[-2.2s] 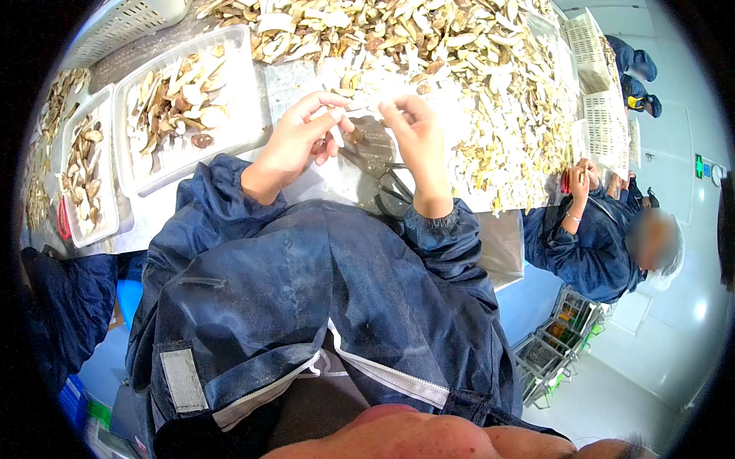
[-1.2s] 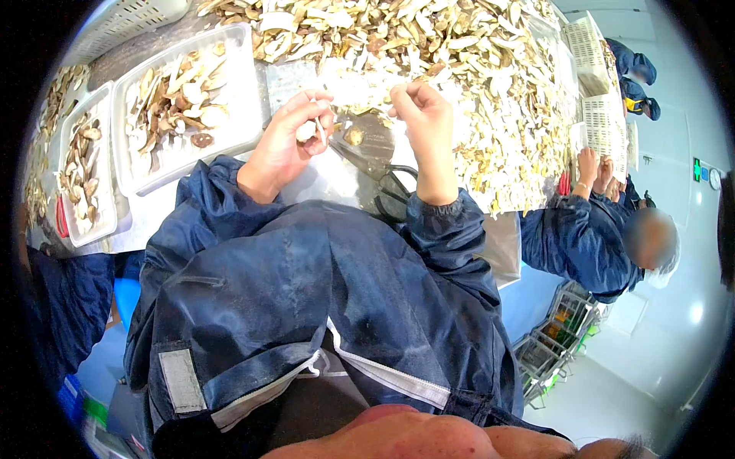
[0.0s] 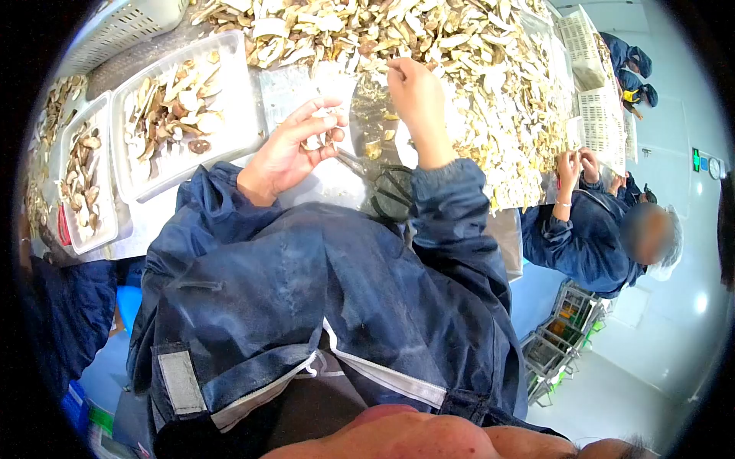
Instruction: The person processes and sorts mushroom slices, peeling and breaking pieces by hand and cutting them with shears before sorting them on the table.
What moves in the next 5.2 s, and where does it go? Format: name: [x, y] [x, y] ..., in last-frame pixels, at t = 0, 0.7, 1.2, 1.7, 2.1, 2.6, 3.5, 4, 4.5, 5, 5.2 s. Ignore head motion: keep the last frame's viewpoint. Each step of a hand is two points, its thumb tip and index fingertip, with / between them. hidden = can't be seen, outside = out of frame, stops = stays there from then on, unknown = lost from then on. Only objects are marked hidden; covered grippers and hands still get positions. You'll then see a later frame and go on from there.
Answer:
left hand: [329, 115]/[342, 103] [317, 103]/[340, 105] [329, 120]/[338, 110] [328, 120]/[336, 110] [327, 113]/[332, 114] [330, 112]/[333, 114] [343, 130]/[338, 129] [332, 121]/[336, 119] [321, 108]/[334, 105] [332, 117]/[337, 110] [334, 121]/[337, 120]
right hand: [390, 74]/[392, 67] [346, 108]/[346, 101] [384, 96]/[389, 95] [368, 86]/[380, 83] [383, 89]/[377, 99] [357, 116]/[352, 122] [348, 131]/[351, 127] [380, 118]/[385, 106] [388, 98]/[394, 86] [362, 112]/[360, 104] [353, 118]/[349, 120]

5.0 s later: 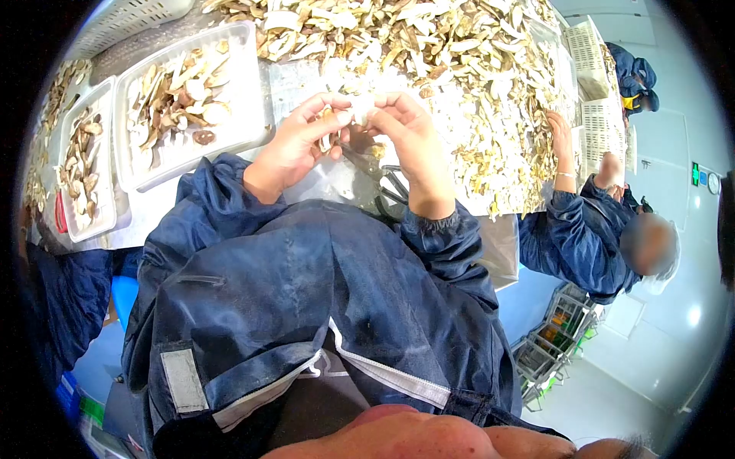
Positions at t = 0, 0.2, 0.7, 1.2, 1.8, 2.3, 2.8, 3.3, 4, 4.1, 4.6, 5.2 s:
left hand: [342, 115]/[347, 108] [344, 119]/[347, 119] [348, 124]/[350, 125] [333, 107]/[349, 101] [313, 92]/[342, 98] [315, 88]/[344, 92] [316, 93]/[342, 98] [320, 97]/[343, 98] [322, 97]/[347, 105] [322, 97]/[346, 104] [340, 106]/[352, 108] [337, 106]/[347, 111]
right hand: [373, 111]/[371, 104] [364, 117]/[360, 119] [369, 109]/[364, 118] [360, 89]/[361, 77] [370, 59]/[367, 52] [362, 100]/[364, 100] [382, 85]/[387, 87] [379, 108]/[383, 102] [393, 88]/[401, 84] [391, 90]/[397, 82] [365, 121]/[359, 119] [389, 60]/[389, 66]

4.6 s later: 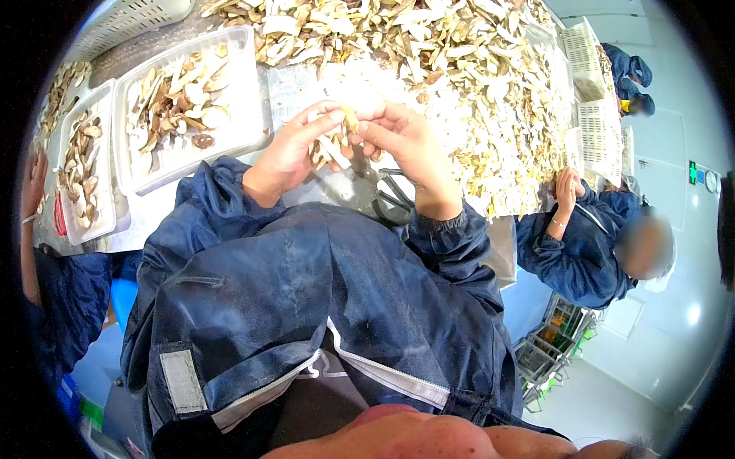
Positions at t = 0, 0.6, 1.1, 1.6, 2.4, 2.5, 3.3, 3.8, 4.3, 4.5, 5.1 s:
handful of mushroom slices: [330, 143] [324, 143] [324, 146] [320, 138] [245, 125] [167, 120] hidden hidden hidden hidden hidden
handful of mushroom slices: hidden hidden hidden hidden hidden hidden [419, 106] [387, 161] [389, 159] [397, 162] [369, 139]
left hand: [338, 110]/[349, 112] [335, 111]/[345, 116] [336, 112]/[343, 116] [323, 105]/[334, 113] [223, 90]/[249, 90] [138, 92]/[160, 87] [284, 105]/[290, 77] [385, 169]/[374, 177] [390, 159]/[378, 173] [402, 165]/[387, 178] [377, 140]/[384, 139]
right hand: [362, 125]/[356, 123] [385, 65]/[386, 70] [387, 82]/[395, 85] [361, 108]/[360, 102] [397, 139]/[402, 128] [438, 144]/[439, 142] [414, 107]/[415, 109] [392, 159]/[393, 167] [393, 157]/[389, 163] [398, 161]/[396, 169] [443, 120]/[454, 113]

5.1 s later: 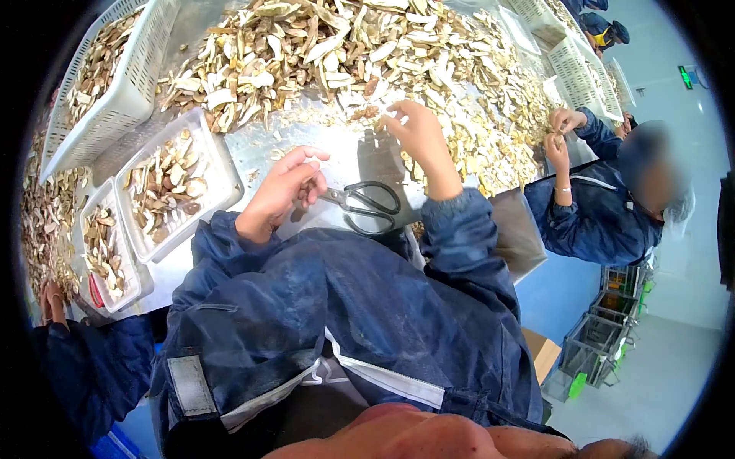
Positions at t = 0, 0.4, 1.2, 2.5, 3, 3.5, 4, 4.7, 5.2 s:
handful of mushroom slices: [311, 164] [297, 166] [294, 162] [306, 173] [298, 175] [295, 180] [298, 179] [299, 188] [303, 183]
left hand: [317, 163]/[327, 160] [304, 159]/[312, 157] [294, 152]/[296, 156] [313, 166]/[314, 164] [301, 162]/[313, 159] [298, 162]/[306, 159] [302, 163]/[312, 159] [304, 164]/[317, 173] [303, 158]/[320, 162]
right hand: [381, 121]/[393, 110] [366, 104]/[384, 104] [357, 205]/[358, 183] [344, 209]/[355, 189] [345, 202]/[347, 179] [376, 134]/[390, 129] [378, 143]/[376, 139] [372, 126]/[376, 118] [323, 155]/[317, 158]

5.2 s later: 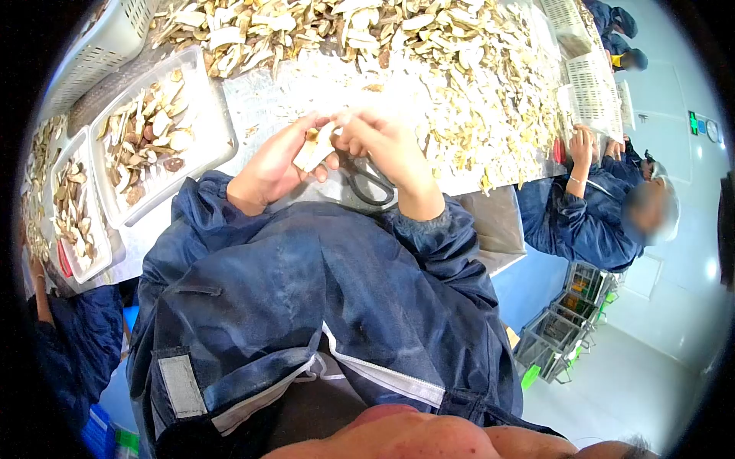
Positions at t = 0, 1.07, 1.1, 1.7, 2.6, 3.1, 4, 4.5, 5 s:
left hand: [319, 120]/[338, 128] [312, 116]/[330, 125] [312, 116]/[331, 125] [313, 121]/[326, 130] [300, 112]/[326, 120] [306, 117]/[324, 125] [297, 110]/[325, 117] stops
right hand: [345, 121]/[334, 123] [372, 98]/[365, 106] [371, 99]/[364, 106] [360, 81]/[378, 72] [379, 80]/[390, 81] [384, 65]/[399, 62] [376, 64]/[386, 66] [389, 54]/[397, 57] [385, 54]/[396, 60]

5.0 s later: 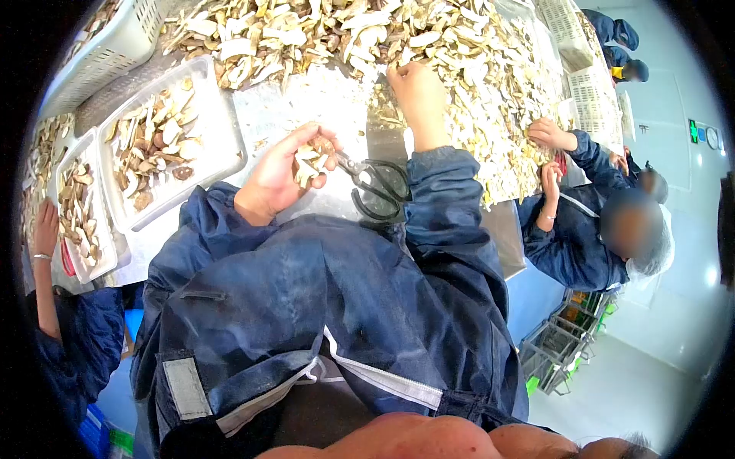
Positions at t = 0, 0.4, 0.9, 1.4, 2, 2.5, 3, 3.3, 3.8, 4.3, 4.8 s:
handful of mushroom slices: [311, 160] [313, 157] [308, 159] [307, 159] [309, 160] [313, 153] [307, 155] [309, 158] [304, 162] [296, 150] [292, 147]
left hand: [309, 125]/[330, 132] [306, 117]/[337, 125] [306, 125]/[327, 132] [306, 124]/[322, 132] [308, 127]/[324, 132] [299, 116]/[330, 126] [294, 115]/[322, 129] [306, 119]/[330, 119] [317, 151]/[323, 138] [292, 129]/[300, 119] [285, 119]/[303, 122]
right hand: [392, 71]/[403, 77] [350, 104]/[352, 101] [385, 113]/[388, 106] [370, 124]/[381, 118] [383, 118]/[380, 121] [368, 123]/[356, 114] [379, 121]/[382, 122] [359, 133]/[355, 127] [326, 153]/[339, 155] [374, 131]/[376, 124] [366, 92]/[369, 88]

